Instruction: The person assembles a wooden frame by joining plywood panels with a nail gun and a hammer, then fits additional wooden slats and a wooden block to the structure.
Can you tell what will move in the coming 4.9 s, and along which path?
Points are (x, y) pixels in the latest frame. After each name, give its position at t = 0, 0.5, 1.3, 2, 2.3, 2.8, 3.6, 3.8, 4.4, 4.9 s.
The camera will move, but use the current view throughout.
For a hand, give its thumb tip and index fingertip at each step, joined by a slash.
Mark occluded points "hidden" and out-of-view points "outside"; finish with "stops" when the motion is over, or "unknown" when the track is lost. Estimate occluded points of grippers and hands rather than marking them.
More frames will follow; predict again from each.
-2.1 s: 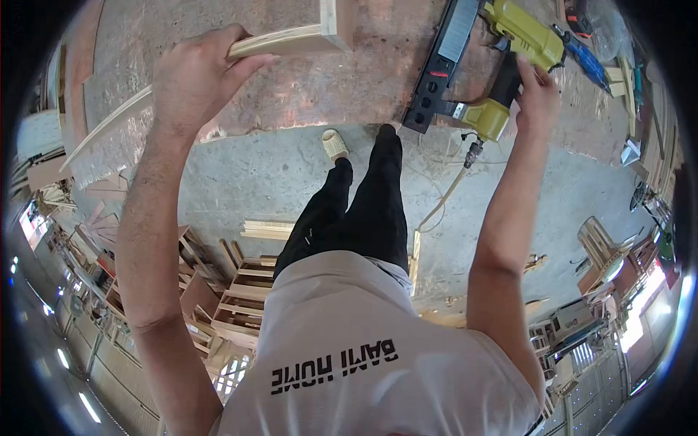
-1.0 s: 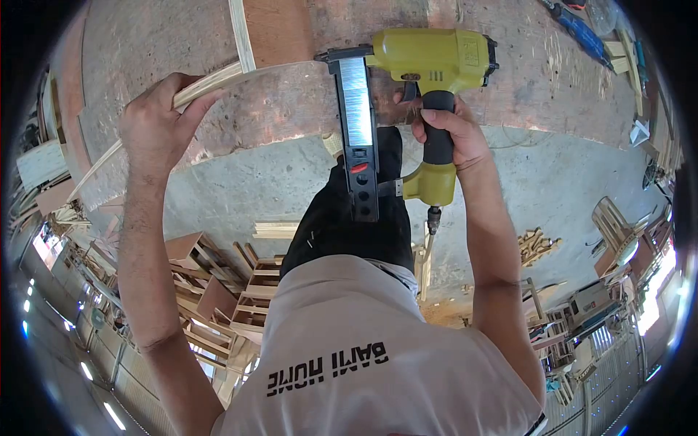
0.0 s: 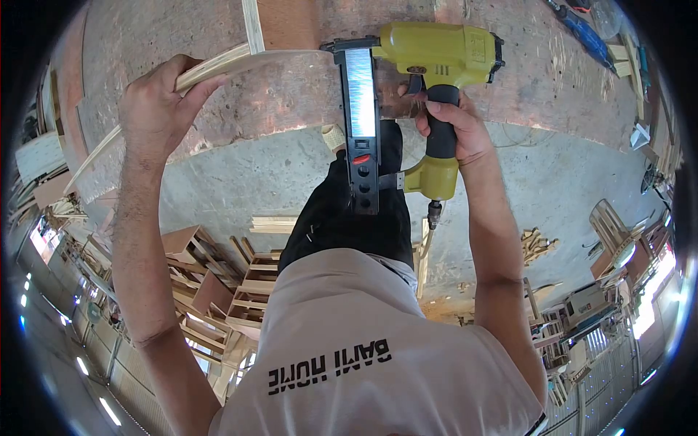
yellow-green pneumatic nail gun: (425, 81) (432, 81) (430, 80) (436, 83) (435, 82) (522, 60) (527, 68) stops
L-shaped plywood frame assembly: (220, 63) (216, 64) (216, 66) (218, 66) (219, 68) (173, 94) (211, 130) (205, 57) (124, 23) (122, 22)
left hand: (215, 78)/(193, 68) (217, 77)/(193, 69) (218, 76)/(196, 68) (216, 76)/(193, 70) (215, 78)/(194, 70) (206, 106)/(190, 85) (130, 224)/(127, 215) (116, 176)/(117, 167) (109, 248)/(110, 230) (110, 219)/(114, 210)
right hand: (432, 104)/(418, 78) (438, 102)/(421, 84) (436, 108)/(422, 91) (452, 126)/(430, 102) (452, 121)/(422, 92) (524, 69)/(524, 61) (192, 90)/(214, 73) outside (96, 103)/(119, 80) (77, 191)/(72, 172)

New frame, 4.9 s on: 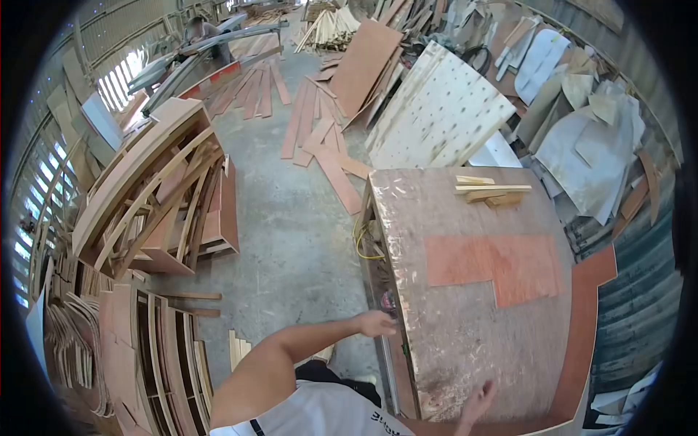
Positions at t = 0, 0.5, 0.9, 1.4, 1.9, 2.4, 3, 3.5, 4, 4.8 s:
L-shaped plywood frame assembly: (562, 409) (562, 409) (562, 409) (562, 409) (562, 409) (562, 409) outside outside outside outside
notched plywood side panel: (496, 262) (496, 262) (498, 269) (497, 284) (509, 307) (449, 323) (464, 335) (458, 392) (456, 428) (472, 427)
left hand: (393, 332)/(389, 324) (425, 263)/(422, 252) (446, 255)/(444, 238) (428, 264)/(418, 267) (485, 315)/(518, 315) (456, 367)/(488, 346) (495, 371)/(510, 343) (492, 419)/(510, 394) outside outside
right hand: (478, 385)/(490, 381) (455, 303)/(458, 308) (451, 276)/(451, 284) (455, 294)/(451, 306) (439, 353)/(438, 365) outside outside outside outside outside

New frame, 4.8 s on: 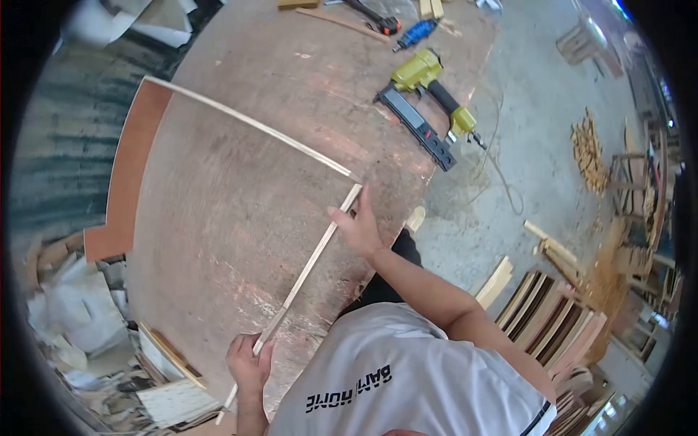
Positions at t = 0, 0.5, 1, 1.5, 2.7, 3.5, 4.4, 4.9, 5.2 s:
L-shaped plywood frame assembly: (240, 117) (266, 120) (277, 126) (275, 127) (273, 129) stops
notched plywood side panel: (289, 300) (328, 250) (336, 229) (339, 222) stops
left hand: (273, 345)/(259, 336) (332, 175)/(351, 157) (338, 175)/(359, 166) (335, 177)/(360, 169) (338, 175)/(359, 167) (342, 176)/(354, 168) (340, 179)/(358, 168) (346, 178)/(355, 169) (348, 177)/(354, 170)
right hand: (331, 210)/(355, 184) (334, 216)/(372, 187) (332, 213)/(370, 184) (330, 208)/(367, 177) (332, 199)/(368, 170) stops

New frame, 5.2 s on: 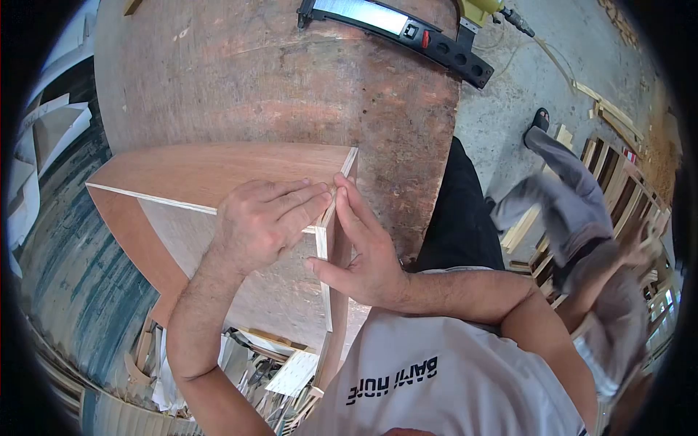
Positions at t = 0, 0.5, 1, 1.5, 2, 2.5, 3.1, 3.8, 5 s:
L-shaped plywood frame assembly: (200, 174) (199, 175) (197, 174) (197, 175) (193, 176) (185, 177) (185, 177) (185, 177) (190, 176)
notched plywood side panel: (334, 303) (337, 305) (337, 304) (337, 301) (343, 300) (339, 269) (345, 274) (343, 316) (330, 309)
left hand: (315, 226)/(321, 198) (324, 237)/(323, 195) (343, 277)/(319, 159) (338, 251)/(323, 165) (336, 254)/(321, 175) (325, 239)/(305, 189) (299, 264)/(281, 254) (335, 379)/(320, 374) (304, 218)/(323, 202)
right hand: (318, 261)/(341, 186) (319, 263)/(343, 185) (349, 262)/(342, 189) (349, 254)/(339, 193) outside (376, 212)/(377, 177) (383, 208)/(386, 176) (323, 273)/(365, 201) (318, 280)/(347, 219)

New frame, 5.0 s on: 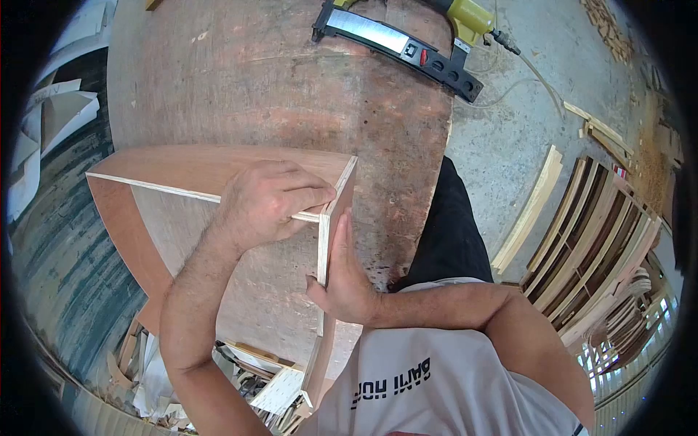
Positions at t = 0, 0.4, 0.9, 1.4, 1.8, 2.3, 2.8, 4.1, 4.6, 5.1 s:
yellow-green pneumatic nail gun: (401, 35) (401, 35) (401, 35) (401, 35) (401, 35) (401, 35) (401, 35) (493, 130) (453, 248) (442, 250)
L-shaped plywood frame assembly: (196, 171) (200, 169) (200, 170) (200, 170) (200, 171) (197, 170) (195, 170) (167, 175) stops
notched plywood side panel: (326, 305) (326, 302) (329, 301) (330, 299) (328, 297) (325, 299) (323, 296) (310, 328) (322, 331) (317, 331)
left hand: (308, 210)/(327, 194) (308, 211)/(327, 192) (304, 214)/(331, 190) (303, 214)/(332, 190) (304, 215)/(330, 191) (306, 218)/(316, 204) (330, 258)/(352, 208) (329, 264)/(333, 212) (323, 264)/(335, 205) (322, 266)/(338, 202)
right hand: (315, 278)/(347, 216) (315, 277)/(347, 215) (313, 278)/(349, 214) (309, 281)/(346, 215) (307, 283)/(345, 216) (309, 282)/(348, 216) (307, 284)/(345, 217) (493, 160)/(496, 128) (457, 301)/(444, 247) (441, 297)/(433, 249)

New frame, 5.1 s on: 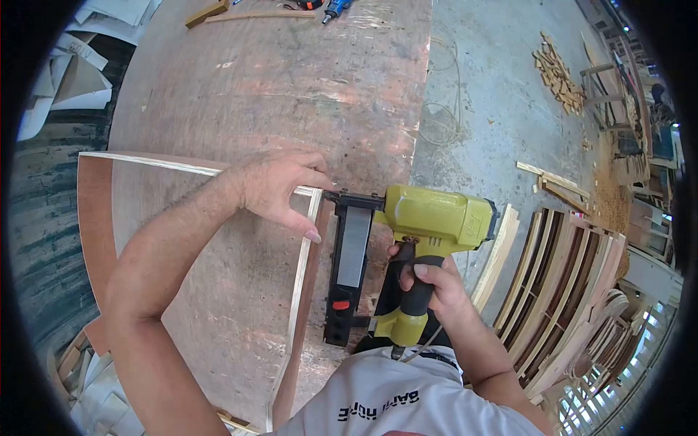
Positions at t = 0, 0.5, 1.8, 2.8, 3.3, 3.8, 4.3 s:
yellow-green pneumatic nail gun: (412, 238) (411, 239) (435, 250) (411, 204) (396, 225) (393, 229) (393, 231)
L-shaped plywood frame assembly: (174, 163) (176, 163) (173, 166) (242, 146) (259, 152) (272, 155) (280, 165)
notched plywood side panel: (294, 316) (295, 314) (295, 318) (316, 235) (321, 233) (326, 233) (328, 237)
left hand: (308, 240)/(327, 188) (308, 237)/(325, 187) (306, 240)/(325, 192) (267, 186)/(273, 170) (273, 185)/(273, 173) stops
right hand: (418, 270)/(405, 235) (415, 271)/(404, 237) (435, 276)/(421, 248) (411, 221)/(401, 207) (395, 242)/(384, 232) (391, 246)/(381, 234) (389, 248)/(381, 234)

